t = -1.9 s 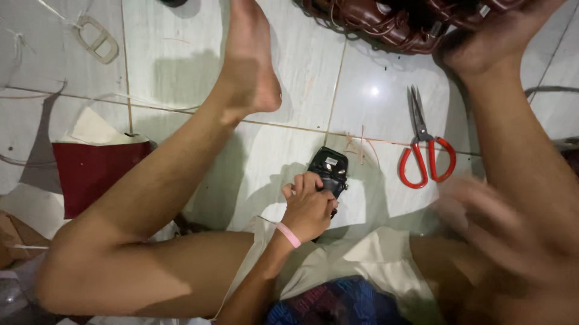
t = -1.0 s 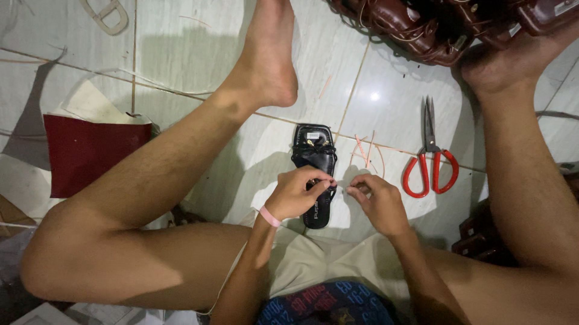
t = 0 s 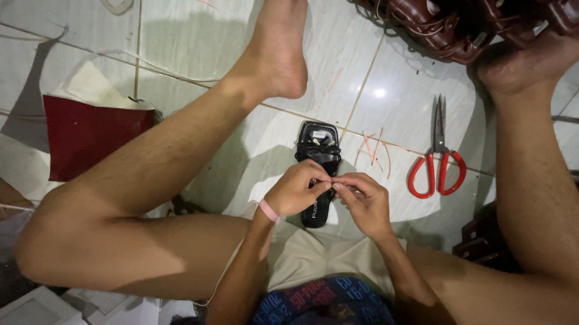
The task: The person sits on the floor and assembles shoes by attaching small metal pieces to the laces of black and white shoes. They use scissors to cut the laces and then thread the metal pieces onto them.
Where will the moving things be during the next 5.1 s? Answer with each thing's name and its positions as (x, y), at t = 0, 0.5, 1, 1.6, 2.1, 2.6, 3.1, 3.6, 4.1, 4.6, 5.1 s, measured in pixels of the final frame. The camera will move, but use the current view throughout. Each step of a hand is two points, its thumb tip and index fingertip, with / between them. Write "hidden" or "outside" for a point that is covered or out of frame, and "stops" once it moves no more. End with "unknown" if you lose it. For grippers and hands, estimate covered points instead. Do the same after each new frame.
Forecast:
single small metal lace tip: (333, 181) (335, 181) hidden hidden hidden hidden hidden hidden hidden hidden (347, 173)
left hand: (327, 186)/(328, 183) (327, 185)/(327, 181) (328, 182)/(328, 178) (326, 175)/(326, 173) (325, 167)/(325, 165) (330, 174)/(329, 173) (331, 182)/(329, 177) (329, 178)/(330, 175) stops
right hand: (336, 187)/(334, 180) (340, 187)/(341, 177) (338, 184)/(336, 181) (341, 184)/(338, 180) (338, 180)/(333, 171) (340, 175)/(344, 172) (340, 178)/(340, 172) (338, 182)/(337, 173) (344, 180)/(349, 166) (355, 175)/(350, 162) (350, 179)/(351, 170)

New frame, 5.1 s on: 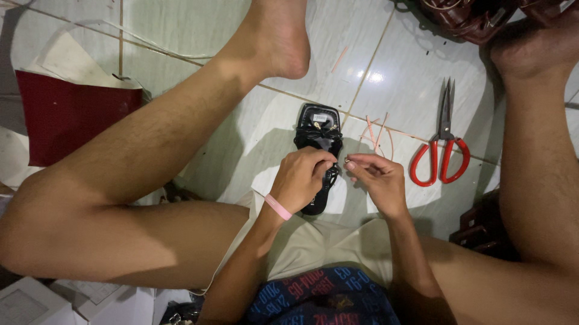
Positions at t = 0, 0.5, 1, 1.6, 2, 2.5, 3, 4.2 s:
single small metal lace tip: (346, 160) (336, 163) (336, 162) hidden hidden hidden (329, 163) (334, 163)
left hand: (328, 163)/(332, 159) (326, 163)/(329, 161) (328, 164)/(330, 162) (325, 164)/(329, 162) (320, 172)/(325, 164) (317, 174)/(326, 166) (324, 167)/(319, 158) (325, 166)/(326, 164)
right hand: (350, 166)/(351, 158) (342, 169)/(342, 161) (342, 167)/(342, 160) (339, 166)/(342, 154) (339, 166)/(342, 154) (335, 168)/(336, 163) (334, 165)/(333, 159) (339, 164)/(335, 157)

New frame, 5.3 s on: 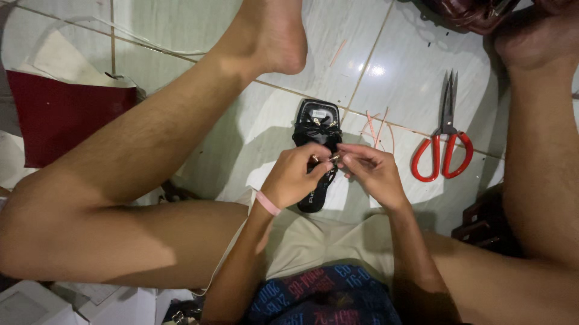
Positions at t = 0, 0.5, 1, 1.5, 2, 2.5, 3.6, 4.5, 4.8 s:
black strappy sandal: (315, 155) (317, 155) (317, 157) (317, 156) (318, 157) (322, 160) (322, 159) (321, 160) (329, 157)
left hand: (330, 166)/(327, 157) (329, 165)/(327, 160) (327, 166)/(328, 162) (327, 166)/(328, 163) (329, 167)/(329, 165) (331, 168)/(332, 164) (336, 170)/(332, 149) (318, 158)/(312, 142) (345, 179)/(305, 143)
right hand: (346, 158)/(340, 148) (343, 162)/(341, 157) (341, 163)/(338, 158) (339, 164)/(338, 163) (340, 167)/(339, 164) (345, 165)/(341, 160) (347, 163)/(343, 157) (346, 165)/(342, 154) (340, 188)/(349, 152)

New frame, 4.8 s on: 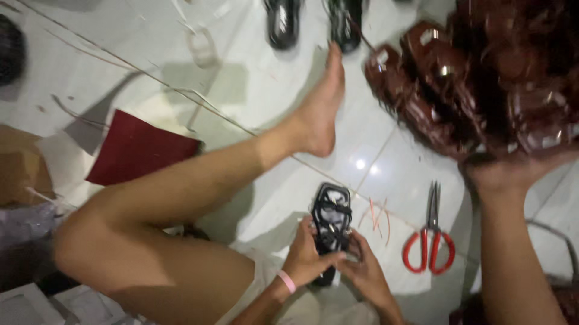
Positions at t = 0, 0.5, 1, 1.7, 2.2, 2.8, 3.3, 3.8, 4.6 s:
black strappy sandal: (329, 232) (331, 192) (211, 45) (194, 8) stops
black strappy sandal: (282, 16) (282, 16) (282, 16) outside outside stops
left hand: (341, 255)/(310, 215) (325, 200)/(317, 174) (207, 32)/(197, 23) (310, 62)/(309, 23) (262, 90)/(258, 76) (348, 207)/(356, 199) (361, 166)/(357, 134) (288, 84)/(284, 56) outside
right hand: (334, 265)/(347, 232) (485, 153)/(492, 97) outside/(577, 73) (578, 149)/(530, 99) (307, 238)/(307, 234) (358, 209)/(368, 194) (370, 164)/(361, 138) (319, 151)/(312, 121) (241, 119)/(240, 112)

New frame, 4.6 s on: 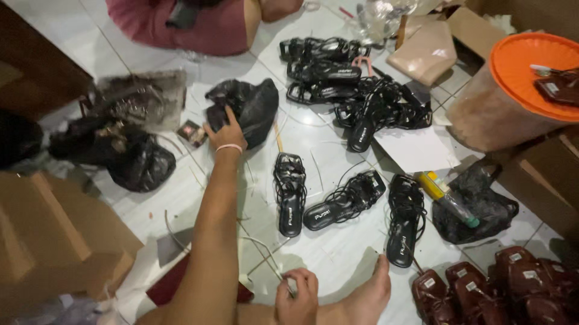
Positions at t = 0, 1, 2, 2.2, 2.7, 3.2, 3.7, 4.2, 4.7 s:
black plastic bag: (242, 113) (260, 243) (265, 257) (261, 252) (258, 253) (253, 268) (250, 271) stops
handful of small gold metal lace tips: hidden hidden hidden hidden hidden hidden (271, 283) (243, 278) hidden
small clear plastic packet: hidden hidden (225, 324) (225, 324) (225, 324) outside outside (291, 324) (199, 324)
left hand: (243, 141)/(226, 106) (272, 292)/(267, 288) (268, 279)/(262, 267) (260, 272)/(254, 261) (252, 268)/(243, 256) (256, 264)/(240, 251) (253, 260)/(284, 254) (229, 250)/(241, 262) (215, 255)/(224, 253)
right hand: (284, 279)/(286, 273) (278, 272)/(274, 261) (276, 285)/(280, 259) (272, 285)/(273, 261) (274, 277)/(274, 276) (285, 270)/(286, 263) (275, 284)/(273, 270) (336, 263)/(327, 260) (273, 283)/(272, 268)

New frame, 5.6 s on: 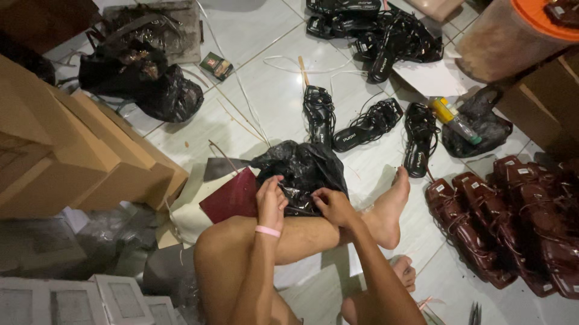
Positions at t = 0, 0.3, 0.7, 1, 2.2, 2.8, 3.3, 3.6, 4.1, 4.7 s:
handful of small gold metal lace tips: hidden (289, 197) (296, 200) (293, 198) (282, 192) (301, 208) (310, 221) (320, 229) (308, 242) (326, 258)
left hand: (276, 173)/(282, 174) (275, 179)/(294, 176) (283, 176)/(298, 181) (282, 172)/(294, 179) (289, 174)/(294, 186) (287, 186)/(306, 185) (290, 208)/(315, 196) (304, 209)/(324, 200) (295, 223)/(309, 223) (317, 238)/(339, 233)
right hand: (307, 194)/(307, 190) (317, 185)/(310, 180) (323, 185)/(318, 180) (320, 200)/(320, 185) (314, 195)/(302, 184) (306, 202)/(304, 192) (321, 192)/(319, 187) (330, 229)/(323, 218) (374, 253)/(369, 239) (343, 279)/(345, 273)

